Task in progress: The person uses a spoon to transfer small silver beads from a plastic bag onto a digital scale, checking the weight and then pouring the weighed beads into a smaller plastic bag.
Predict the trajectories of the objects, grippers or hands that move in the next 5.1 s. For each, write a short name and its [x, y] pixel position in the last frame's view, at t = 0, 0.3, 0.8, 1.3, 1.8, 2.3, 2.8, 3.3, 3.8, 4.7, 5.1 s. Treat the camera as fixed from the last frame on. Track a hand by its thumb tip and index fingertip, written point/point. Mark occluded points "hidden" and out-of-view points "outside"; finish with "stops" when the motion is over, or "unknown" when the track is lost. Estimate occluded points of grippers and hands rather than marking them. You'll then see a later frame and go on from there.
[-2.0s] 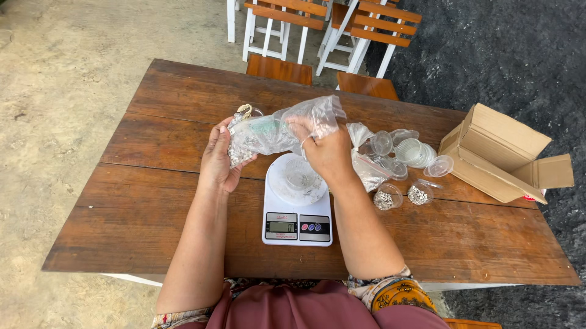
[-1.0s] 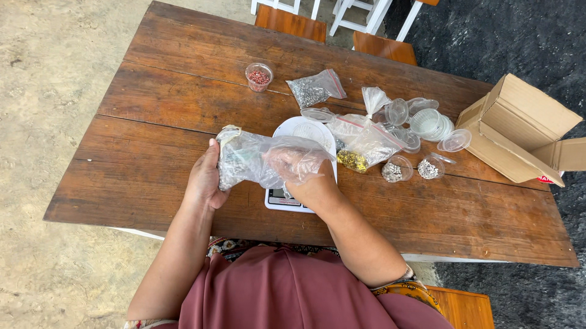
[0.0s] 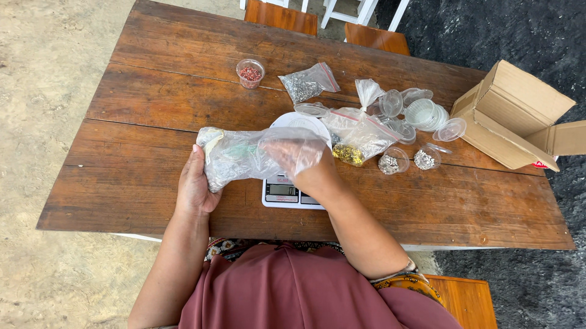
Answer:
large clear plastic bag of silver beads: [252, 155] [248, 156] [249, 153] [234, 152] [243, 149] [246, 143] [237, 132] [238, 134] [238, 137] [242, 137] [247, 142]
green plastic spoon: [245, 149] [234, 162] [246, 156] [233, 154] [249, 150] [294, 132] [333, 125] [329, 134] [319, 134] [322, 127] [301, 129]
left hand: [197, 144]/[210, 141] [197, 146]/[207, 142] [193, 146]/[205, 141] [194, 147]/[198, 137] [193, 147]/[197, 136] [192, 148]/[201, 140] [187, 143]/[206, 139] [195, 144]/[214, 143] [196, 147]/[214, 146] stops
right hand: [278, 152]/[278, 155] [256, 152]/[257, 164] [272, 156]/[276, 147] [253, 144]/[259, 153] [277, 146]/[278, 141] [326, 132]/[320, 124] [371, 126]/[366, 118] [357, 135]/[353, 130] [342, 139]/[337, 134] [346, 139]/[340, 134] [329, 138]/[322, 132]

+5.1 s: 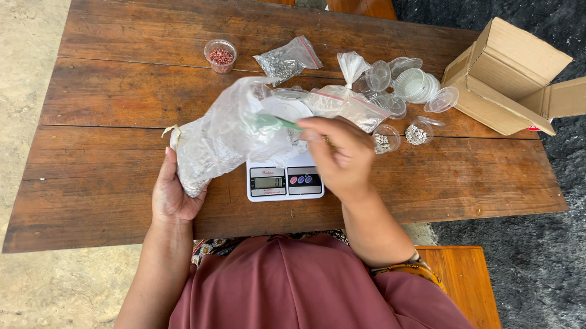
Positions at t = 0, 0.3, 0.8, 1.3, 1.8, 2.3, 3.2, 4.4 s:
large clear plastic bag of silver beads: [223, 135] [228, 150] [228, 155] [233, 153] [234, 152] [237, 142] [225, 131] [224, 132]
green plastic spoon: [275, 122] [223, 145] [209, 171] [227, 158] [248, 145] [299, 119] [305, 118] [306, 111]
left hand: [169, 146]/[191, 143] [175, 144]/[198, 144] [180, 147]/[193, 140] [181, 149]/[192, 140] [181, 148]/[192, 140] [176, 147]/[194, 146] [169, 145]/[191, 144] [170, 146]/[192, 144]
right hand: [307, 129]/[298, 123] [240, 144]/[249, 140] [236, 148]/[229, 147] [250, 145]/[248, 136] [271, 135]/[272, 131] [329, 113]/[322, 106] [333, 118]/[328, 113] [334, 123]/[328, 117]

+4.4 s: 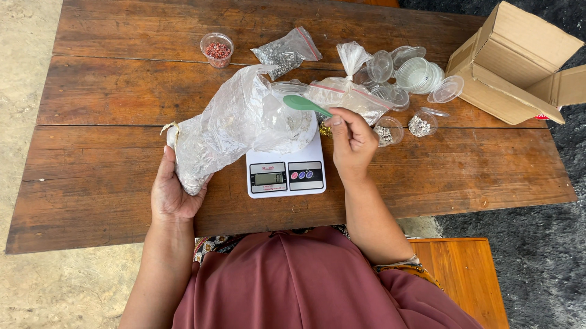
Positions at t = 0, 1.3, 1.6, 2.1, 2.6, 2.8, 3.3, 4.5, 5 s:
large clear plastic bag of silver beads: [223, 128] [223, 152] [230, 153] [233, 150] [232, 150] [223, 149] [209, 141] [232, 154] [236, 155]
green plastic spoon: [305, 105] [211, 158] [215, 166] [231, 152] [249, 139] [232, 153] [206, 156] [209, 163] [220, 148]
left hand: [167, 144]/[190, 141] [180, 146]/[185, 130] [182, 148]/[187, 133] [180, 146]/[185, 133] [179, 146]/[185, 133] [170, 146]/[182, 136] [157, 142]/[183, 139] [178, 148]/[180, 132] [177, 148]/[180, 132]
right hand: [334, 116]/[327, 111] [232, 150]/[230, 146] [242, 155]/[239, 152] [263, 138]/[259, 134] [275, 135]/[274, 133] [263, 154]/[260, 154] [303, 129]/[290, 119] [237, 158]/[244, 153] [240, 159]/[240, 156]

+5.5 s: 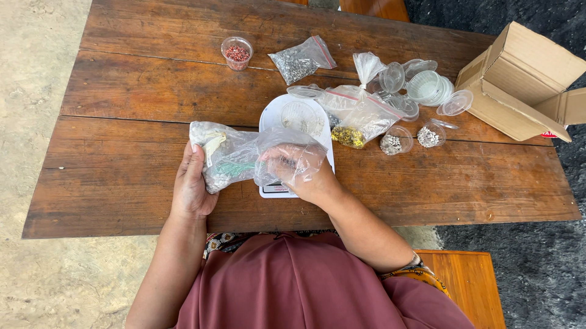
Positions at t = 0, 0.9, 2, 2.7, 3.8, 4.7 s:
large clear plastic bag of silver beads: [247, 155] [247, 142] [233, 133] [248, 154] [244, 161] [244, 159]
green plastic spoon: [238, 167] [304, 132] [322, 112] [259, 144] [234, 150] [235, 171]
left hand: [196, 145]/[200, 130] [188, 146]/[195, 133] [181, 140]/[200, 137] [193, 142]/[207, 132] [181, 147]/[205, 140] [185, 140]/[212, 145]
right hand: [269, 157]/[264, 157] [340, 133]/[334, 124] [353, 128]/[347, 122] [282, 153]/[285, 150] [277, 176]/[273, 155] [266, 164]/[268, 167]

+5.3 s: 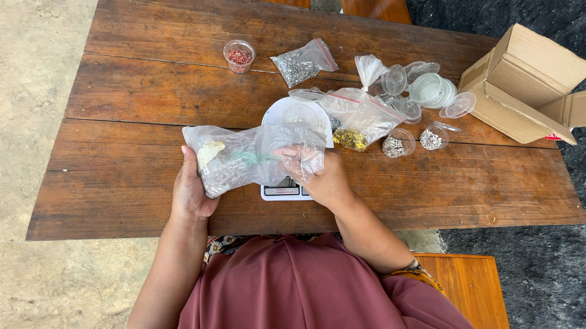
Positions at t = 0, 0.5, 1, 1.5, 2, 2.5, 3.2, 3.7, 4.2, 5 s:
large clear plastic bag of silver beads: [247, 156] [247, 156] [245, 154] [243, 144] [232, 134] [228, 133] [230, 133] [230, 135] [240, 146] [243, 159]
green plastic spoon: [252, 157] [256, 153] [270, 143] [325, 128] [327, 122] [318, 120] [317, 119] [325, 118] [263, 146] [238, 169]
left hand: [186, 142]/[211, 146] [184, 142]/[210, 142] [184, 143]/[209, 142] [176, 139]/[206, 137] [173, 142]/[202, 139] [173, 143]/[200, 139] [175, 142]/[201, 139] [175, 142]/[203, 140] [181, 139]/[211, 137] [189, 141]/[218, 139]
right hand: [280, 164]/[284, 152] [284, 160]/[287, 151] [311, 145]/[307, 142] [361, 133]/[356, 125] [356, 127]/[354, 120] [345, 129]/[339, 122] [346, 126]/[341, 121] [360, 125]/[356, 120] [302, 142]/[295, 143] [265, 163]/[263, 158]

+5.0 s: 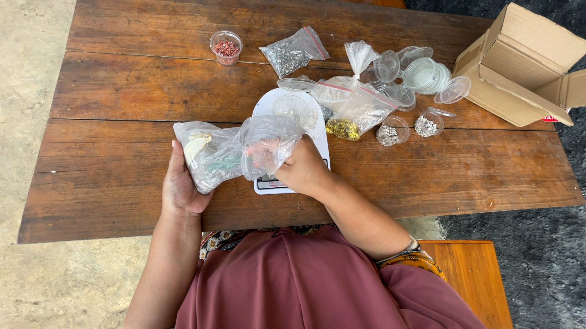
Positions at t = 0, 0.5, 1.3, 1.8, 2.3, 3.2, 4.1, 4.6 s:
large clear plastic bag of silver beads: [233, 153] [236, 151] [234, 152] [235, 150] [233, 140] [218, 134] [232, 141] [236, 150]
green plastic spoon: [225, 163] [238, 151] [234, 157] [246, 143] [292, 122] [309, 108] [264, 145] [244, 144]
left hand: [176, 137]/[207, 134] [175, 135]/[206, 132] [175, 137]/[205, 134] [173, 138]/[203, 133] [168, 136]/[197, 132] [162, 142]/[190, 137] [171, 136]/[199, 134] [173, 136]/[206, 135]
right hand: [253, 156]/[251, 151] [268, 151]/[267, 138] [263, 151]/[261, 147] [274, 147]/[277, 138] [328, 121]/[323, 113] [335, 117]/[330, 113] [301, 139]/[293, 141] [275, 151]/[278, 157]

